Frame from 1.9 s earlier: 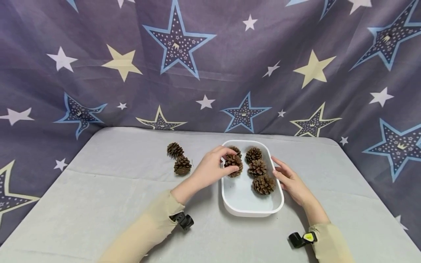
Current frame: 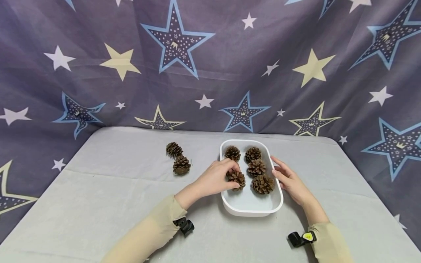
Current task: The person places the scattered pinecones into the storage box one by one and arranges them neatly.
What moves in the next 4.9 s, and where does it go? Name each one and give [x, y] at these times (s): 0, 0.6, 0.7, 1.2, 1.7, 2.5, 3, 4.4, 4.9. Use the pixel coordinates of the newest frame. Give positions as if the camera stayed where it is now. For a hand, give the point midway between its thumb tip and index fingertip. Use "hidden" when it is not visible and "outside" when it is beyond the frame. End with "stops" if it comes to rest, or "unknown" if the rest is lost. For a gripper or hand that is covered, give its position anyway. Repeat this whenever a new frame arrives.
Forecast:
left hand: [235, 178] [231, 178] [232, 179] [233, 179] [230, 176] [200, 162] [185, 159] [182, 158] [183, 162]

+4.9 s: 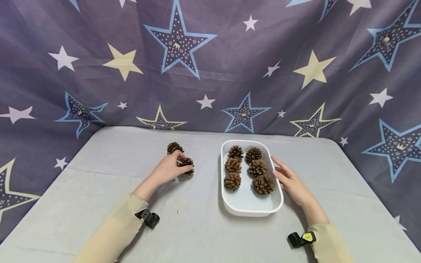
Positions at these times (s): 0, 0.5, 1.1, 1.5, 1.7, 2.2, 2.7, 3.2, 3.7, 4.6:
dark brown pinecone: [186, 166] [186, 165] [191, 163] [198, 164] [203, 164] [210, 165] [227, 169] [240, 180] [252, 189] [258, 197]
left hand: [184, 161] [185, 160] [191, 158] [198, 159] [202, 158] [211, 160] [226, 166] [242, 176] [252, 187] [258, 197]

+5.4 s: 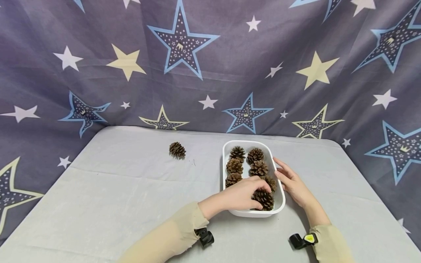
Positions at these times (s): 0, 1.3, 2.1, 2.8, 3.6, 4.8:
left hand: [262, 199] [260, 197] [237, 181] [202, 161] [182, 150] [180, 150]

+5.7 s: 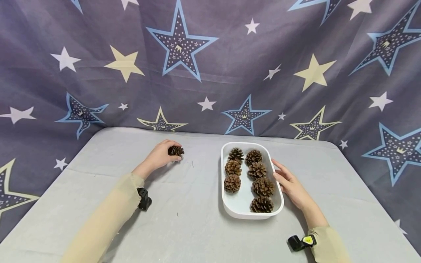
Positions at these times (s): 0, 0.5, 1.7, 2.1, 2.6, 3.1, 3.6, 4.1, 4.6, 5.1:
small dark pinecone: [176, 151] [181, 153] [210, 166] [224, 174] [236, 187] [239, 194] [237, 197] [237, 198] [236, 199] [238, 201]
left hand: [178, 151] [184, 152] [214, 166] [226, 174] [239, 188] [241, 194] [240, 197] [239, 198] stops

